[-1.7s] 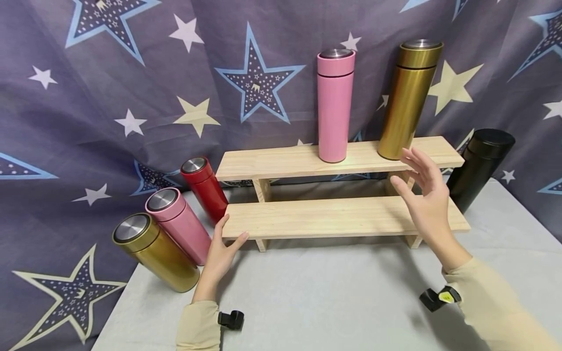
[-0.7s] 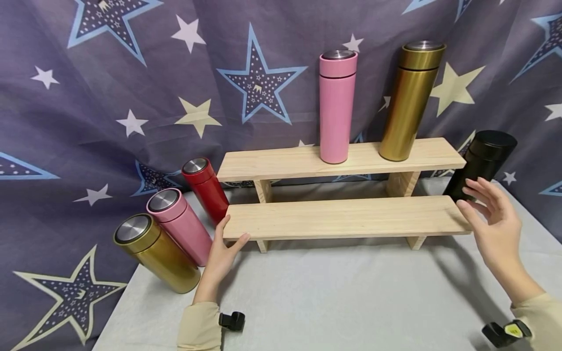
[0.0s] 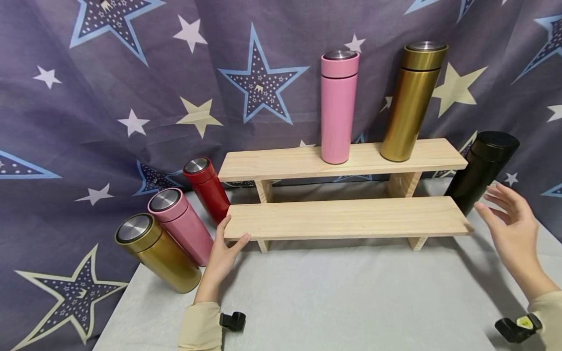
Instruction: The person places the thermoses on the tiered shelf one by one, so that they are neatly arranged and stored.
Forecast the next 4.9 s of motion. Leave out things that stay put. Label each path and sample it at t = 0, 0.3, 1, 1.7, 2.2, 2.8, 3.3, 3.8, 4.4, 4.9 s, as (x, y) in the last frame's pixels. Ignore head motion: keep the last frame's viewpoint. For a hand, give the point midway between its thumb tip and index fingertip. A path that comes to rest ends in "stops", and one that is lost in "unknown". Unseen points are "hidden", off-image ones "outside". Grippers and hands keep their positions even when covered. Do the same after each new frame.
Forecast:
black thermos: (481, 171) (481, 171) (481, 171) (481, 171) (486, 172) (502, 177) (506, 177) (511, 163) (507, 159) (501, 161)
right hand: (479, 194) (483, 193) (476, 187) (463, 178) (464, 177) (486, 181) (488, 181) (497, 170) (492, 168) (481, 172)

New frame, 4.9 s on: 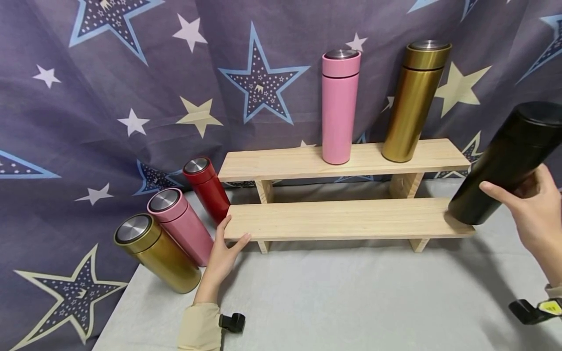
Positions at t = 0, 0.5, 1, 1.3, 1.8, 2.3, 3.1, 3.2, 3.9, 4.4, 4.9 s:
black thermos: (505, 163) (491, 167) (467, 167) (449, 164) (425, 165) (399, 169) (358, 168) (352, 168) (320, 165) (306, 159) (292, 147)
right hand: (485, 173) (470, 176) (447, 175) (431, 171) (407, 172) (382, 174) (345, 173) (341, 173) (310, 169) (296, 163) (285, 151)

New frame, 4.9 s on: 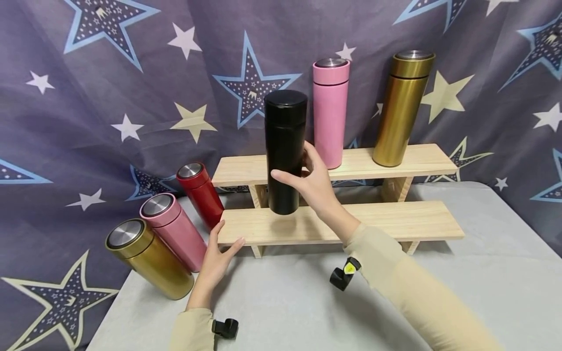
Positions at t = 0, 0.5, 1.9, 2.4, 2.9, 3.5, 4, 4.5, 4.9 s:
black thermos: (284, 151) (275, 131) (266, 116) stops
right hand: (277, 155) (268, 135) (260, 117) (262, 116) (261, 118) (262, 119) (268, 122) (281, 129) (292, 142)

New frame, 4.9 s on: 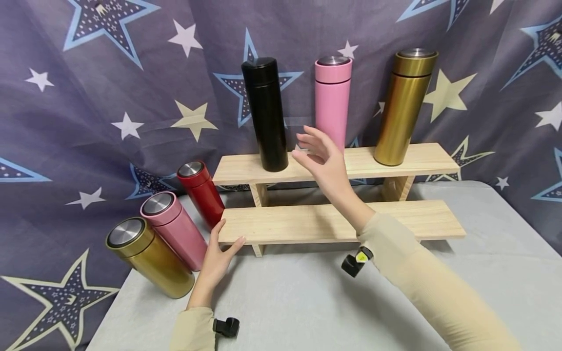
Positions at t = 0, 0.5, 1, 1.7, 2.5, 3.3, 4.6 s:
right hand: (294, 140) (323, 158) (352, 175) (401, 188) (435, 195) (453, 207) (438, 214)

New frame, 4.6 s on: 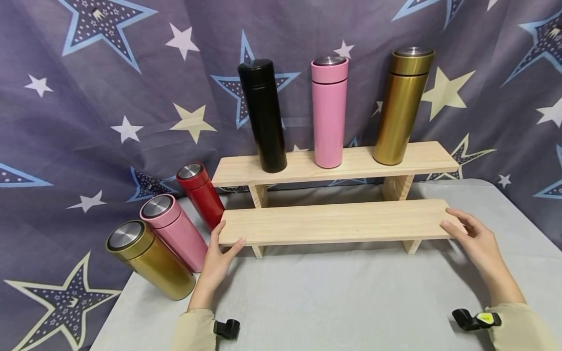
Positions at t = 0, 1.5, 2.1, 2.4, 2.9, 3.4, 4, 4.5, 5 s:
left hand: (230, 229) (226, 233) (206, 264) (189, 278) (151, 292) (151, 277) (152, 268) (151, 262) (152, 262)

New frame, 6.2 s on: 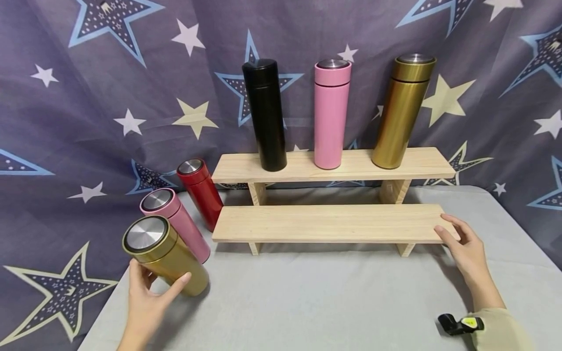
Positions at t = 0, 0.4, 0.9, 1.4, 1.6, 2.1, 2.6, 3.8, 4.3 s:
gold thermos: (167, 256) (182, 253) (211, 246) (239, 242) (247, 238) (270, 234) (292, 229) (345, 225) (371, 214)
left hand: (168, 262) (182, 259) (209, 250) (236, 244) (245, 241) (266, 236) (289, 232) (337, 228) (362, 220)

